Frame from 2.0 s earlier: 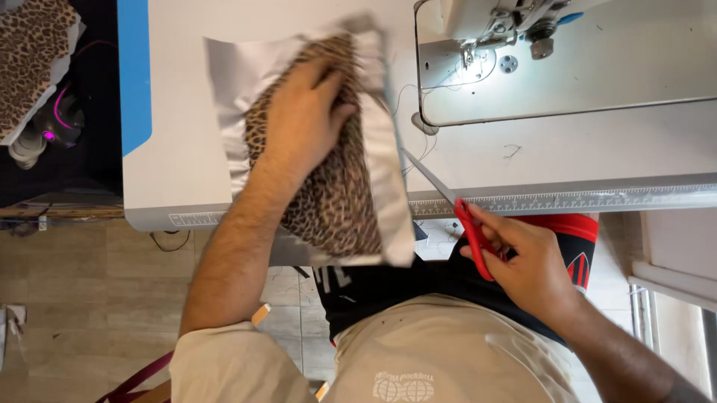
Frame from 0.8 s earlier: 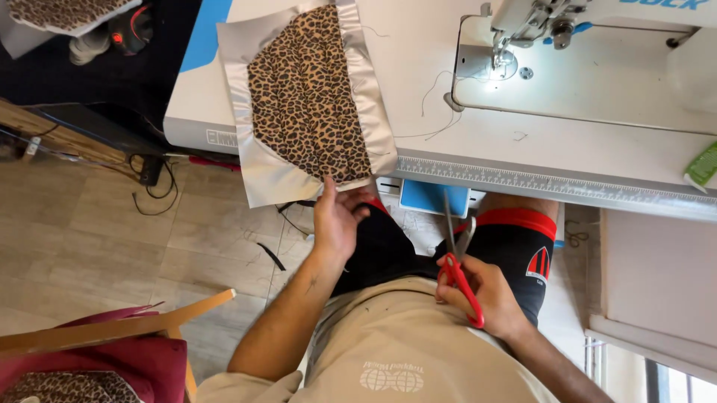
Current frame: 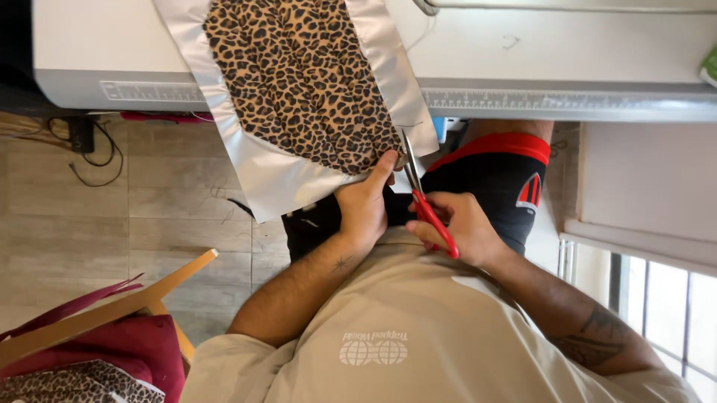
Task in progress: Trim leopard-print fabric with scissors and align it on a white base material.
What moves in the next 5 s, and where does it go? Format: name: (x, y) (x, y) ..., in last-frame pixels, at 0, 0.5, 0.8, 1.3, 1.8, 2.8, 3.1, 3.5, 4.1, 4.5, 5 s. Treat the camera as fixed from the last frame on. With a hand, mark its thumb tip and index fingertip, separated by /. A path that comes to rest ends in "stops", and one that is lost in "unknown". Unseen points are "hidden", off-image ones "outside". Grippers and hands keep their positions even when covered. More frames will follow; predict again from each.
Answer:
leopard-print fabric panel with silver-white backing: (298, 78) (311, 86) (311, 87) (322, 89) (331, 89) (358, 96) (367, 104) (370, 101) (386, 107) (397, 111) (415, 96)
red-handled scissors: (420, 199) (428, 198) (430, 198) (434, 194) (437, 192) (447, 188) (449, 179) (450, 178) (457, 166) (467, 154) (478, 155)
left hand: (394, 155)/(385, 163) (408, 161)/(401, 170) (411, 162)/(403, 166) (402, 172)/(400, 180) (407, 175)/(403, 185) (417, 191)/(413, 201) (429, 199)/(424, 215) (431, 195)/(430, 208) (438, 204)/(436, 210) (441, 209)/(439, 214) (439, 211)/(443, 207)
right hand: (410, 232)/(409, 219) (421, 228)/(419, 215) (426, 227)/(424, 218) (429, 226)/(426, 216) (430, 224)/(431, 222) (430, 213)/(436, 221) (431, 208)/(444, 215) (429, 203)/(443, 213) (435, 192)/(445, 200) (444, 174)/(457, 182) (458, 183)/(474, 180)

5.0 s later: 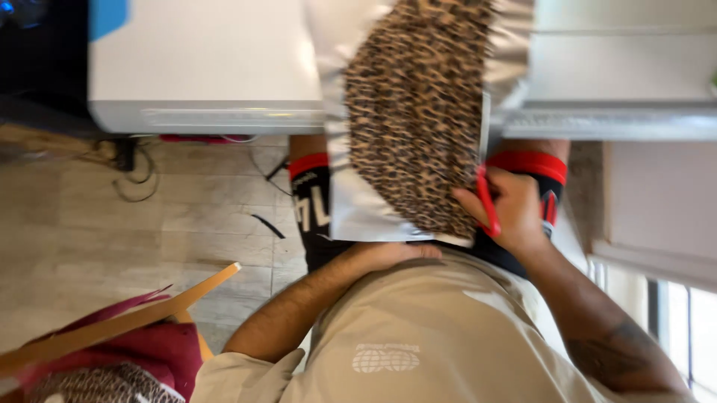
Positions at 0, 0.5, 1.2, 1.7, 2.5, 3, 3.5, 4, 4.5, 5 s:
leopard-print fabric panel with silver-white backing: (420, 118) (418, 97) (391, 101) (397, 106) (414, 129) (423, 151) (428, 157) (320, 33) (288, 59) (287, 73)
red-handled scissors: (482, 171) (479, 222) (485, 193) (487, 185) (498, 164) (527, 144) (548, 132) (491, 175) (473, 210) (446, 211)
left hand: (442, 224)/(447, 221) (308, 195)/(270, 111) (336, 165)/(272, 113) (337, 167)/(279, 115) (351, 174)/(292, 118) (358, 187)/(315, 132) (364, 173)/(344, 161) outside (338, 138)/(344, 91) (326, 107)/(361, 125)
right hand: (463, 198)/(479, 195) (450, 239)/(490, 243) (461, 229)/(478, 223) (459, 212)/(475, 208) (468, 192)/(483, 195) (487, 175)/(506, 185) (505, 167)/(514, 158) (458, 213)/(466, 192) (451, 241)/(455, 215) (427, 243)/(429, 218)

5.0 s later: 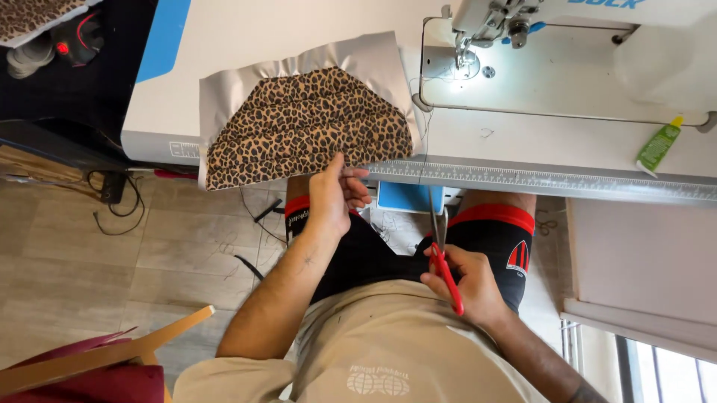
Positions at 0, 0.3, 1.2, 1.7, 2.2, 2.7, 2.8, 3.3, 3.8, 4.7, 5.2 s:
leopard-print fabric panel with silver-white backing: (308, 125) (318, 161) (344, 188) (352, 192) (355, 189) (360, 160) (360, 165) (359, 167) (369, 185) (375, 191) (371, 195)
red-handled scissors: (439, 251) (452, 251) (441, 237) (443, 235) (448, 236) (452, 246) (453, 240) (454, 243) (460, 243) (465, 237) (465, 236)
left hand: (338, 155)/(366, 173) (356, 194)/(358, 201) (400, 212)/(382, 194) (405, 217)/(398, 205) (407, 216)/(402, 211) (397, 220)/(395, 221) (392, 226)/(392, 226) (386, 229)/(387, 225) (398, 249)/(400, 250) (396, 255)/(396, 260) (375, 264)/(380, 249)
right hand: (422, 279)/(424, 256) (439, 279)/(441, 260) (427, 260)/(428, 254) (430, 264)/(431, 258) (436, 265)/(439, 260) (442, 274)/(449, 275) (442, 266)/(449, 267) (445, 262)/(452, 264) (448, 266)/(456, 273) (451, 265)/(463, 272) (452, 259)/(461, 264)

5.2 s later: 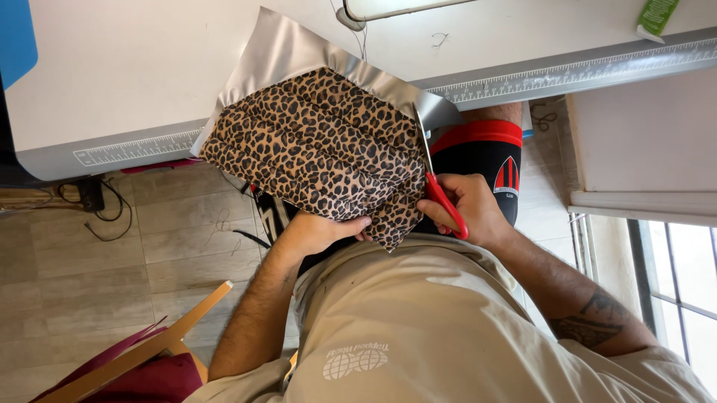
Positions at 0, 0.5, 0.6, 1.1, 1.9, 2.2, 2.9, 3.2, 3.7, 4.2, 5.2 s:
leopard-print fabric panel with silver-white backing: (323, 151) (313, 145) (312, 149) (309, 145) (285, 133) (284, 132) (295, 135) (293, 136) (311, 144) (319, 150) (318, 167)
red-handled scissors: (431, 178) (425, 179) (422, 179) (421, 178) (424, 194) (423, 192) (425, 189) (425, 191) (428, 180) (432, 174) (424, 193)
left hand: (347, 226)/(349, 208) (331, 198)/(312, 152) (329, 181)/(296, 149) (333, 181)/(311, 156) (310, 184)/(300, 167) (308, 184)/(302, 170) (314, 188)/(310, 177) (313, 187)/(307, 175) (327, 195)/(320, 177) (328, 203)/(320, 176) (298, 186)/(293, 168)
right hand: (421, 208)/(432, 211) (416, 209)/(424, 210) (413, 212)/(424, 216) (410, 208)/(420, 214) (414, 225)/(428, 223) (415, 222)/(430, 221) (409, 214)/(423, 212) (409, 213)/(418, 209) (414, 205)/(433, 204) (417, 199)/(432, 198) (419, 219)/(417, 202)

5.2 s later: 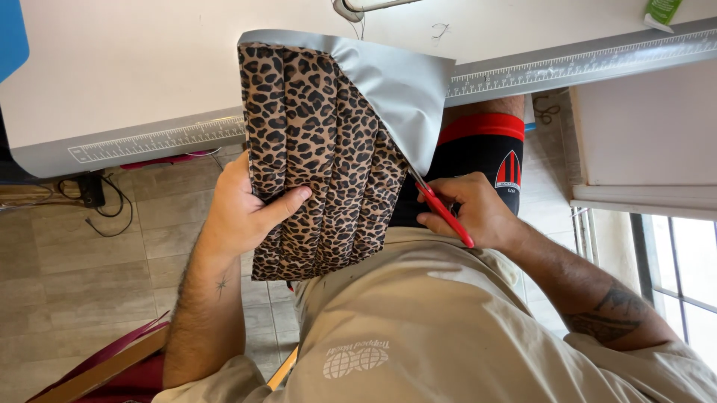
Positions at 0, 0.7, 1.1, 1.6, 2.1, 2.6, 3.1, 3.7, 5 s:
leopard-print fabric panel with silver-white backing: (318, 166) (334, 171) (331, 169) (318, 167) (338, 178) (336, 169) (321, 168) (329, 175) (293, 209)
red-handled scissors: (427, 191) (424, 189) (426, 190) (426, 194) (426, 179) (418, 182) (407, 186) (400, 173) (395, 207)
left hand: (298, 186)/(293, 167) (316, 192)/(302, 179) (311, 186)/(298, 174) (294, 188)/(287, 171) (324, 201)/(318, 187) (322, 173)/(310, 153) (297, 141)/(293, 140) (302, 147)/(296, 151) (294, 148)/(287, 151)
right hand: (421, 217)/(419, 201) (412, 218)/(419, 207) (417, 214)/(421, 206) (416, 224)/(424, 217) (419, 213)/(427, 204) (408, 209)/(412, 198) (394, 215)/(401, 210) (389, 206)/(400, 197) (390, 240)/(401, 232)

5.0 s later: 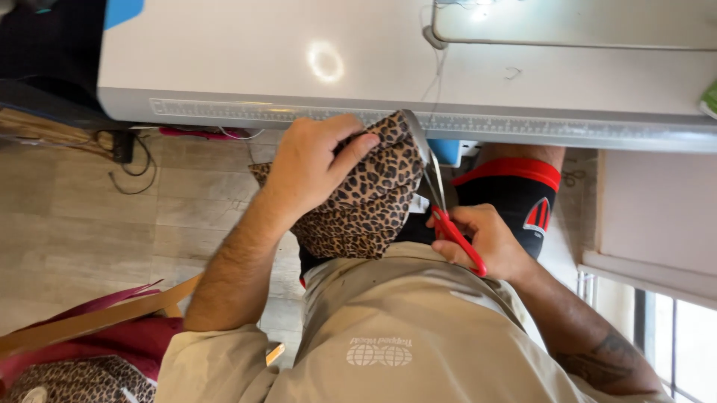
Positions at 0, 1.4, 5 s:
leopard-print fabric panel with silver-white backing: (358, 193) (372, 208) (210, 268)
left hand: (376, 139)/(365, 141) (388, 155)/(377, 161) (199, 306)/(200, 286)
right hand: (430, 246)/(441, 241) (433, 237)/(438, 227) unknown

